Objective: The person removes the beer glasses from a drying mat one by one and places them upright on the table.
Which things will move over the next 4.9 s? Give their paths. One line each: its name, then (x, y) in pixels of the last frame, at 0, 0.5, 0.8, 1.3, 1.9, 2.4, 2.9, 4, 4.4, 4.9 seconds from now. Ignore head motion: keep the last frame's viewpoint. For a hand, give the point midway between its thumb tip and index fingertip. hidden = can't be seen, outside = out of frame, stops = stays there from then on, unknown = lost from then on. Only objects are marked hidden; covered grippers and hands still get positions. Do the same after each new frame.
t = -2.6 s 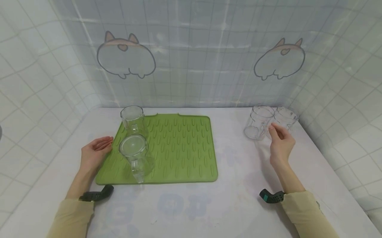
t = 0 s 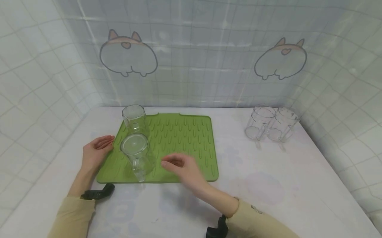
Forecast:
clear glass beer mug: (137, 154) (137, 154) (137, 154) (137, 154) (137, 154) (137, 155) (135, 156) (163, 151) (174, 152) (189, 150)
right hand: (155, 163) (132, 168) (128, 167) (125, 169) (125, 170) (125, 171) (123, 173) (154, 169) (165, 171) (181, 169)

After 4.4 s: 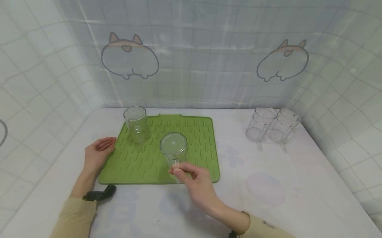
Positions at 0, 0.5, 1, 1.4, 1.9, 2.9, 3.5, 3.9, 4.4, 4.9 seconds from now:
clear glass beer mug: (175, 153) (190, 151) (200, 150) (200, 150) (201, 150) (203, 149) (203, 150) (202, 151) stops
left hand: (106, 142) (106, 142) (106, 142) (106, 142) (103, 138) (138, 128) (166, 143) (176, 149) (178, 151) (179, 152)
right hand: (166, 172) (182, 170) (191, 168) (192, 169) (192, 170) (193, 169) (192, 171) (190, 172) (188, 174) (187, 175)

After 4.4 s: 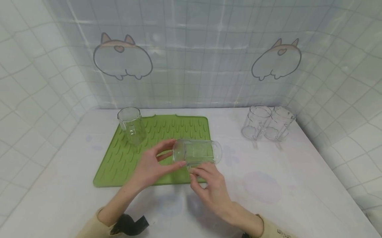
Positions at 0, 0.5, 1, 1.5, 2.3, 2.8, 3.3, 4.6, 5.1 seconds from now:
clear glass beer mug: (197, 152) (196, 153) (195, 153) (192, 149) (186, 142) (186, 140) (189, 139) (198, 141) (209, 144)
left hand: (174, 153) (175, 153) (173, 152) (169, 148) (161, 144) (161, 144) (165, 148) (167, 152) (141, 136)
right hand: (185, 175) (184, 176) (182, 176) (187, 169) (199, 158) (198, 159) (204, 155) (200, 159) (211, 160)

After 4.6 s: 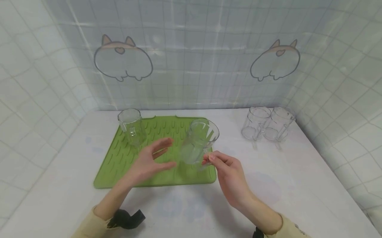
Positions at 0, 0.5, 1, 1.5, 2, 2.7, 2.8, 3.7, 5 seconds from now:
clear glass beer mug: (199, 141) (209, 144) (228, 143) (247, 142) (262, 143) (280, 142) (283, 143) (292, 147) (293, 148)
left hand: (168, 152) (142, 136) (116, 140) (102, 145) (98, 149) stops
right hand: (201, 159) (211, 160) (231, 159) (253, 157) (269, 155) (294, 155) (298, 155) (308, 156) (312, 155)

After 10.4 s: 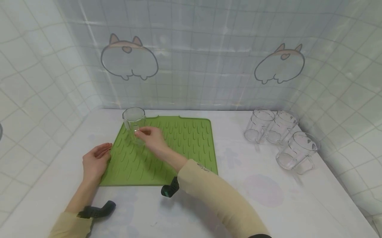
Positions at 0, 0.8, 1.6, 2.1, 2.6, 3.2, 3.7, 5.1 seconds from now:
clear glass beer mug: (135, 124) (136, 124) (133, 128) (139, 129) (147, 132) (174, 132) (188, 138) (205, 149)
left hand: (101, 149) (101, 149) (101, 149) (102, 150) (101, 150) (101, 148) (100, 148) (125, 141)
right hand: (129, 131) (128, 132) (126, 136) (131, 137) (140, 141) (168, 146) (182, 152) (200, 164)

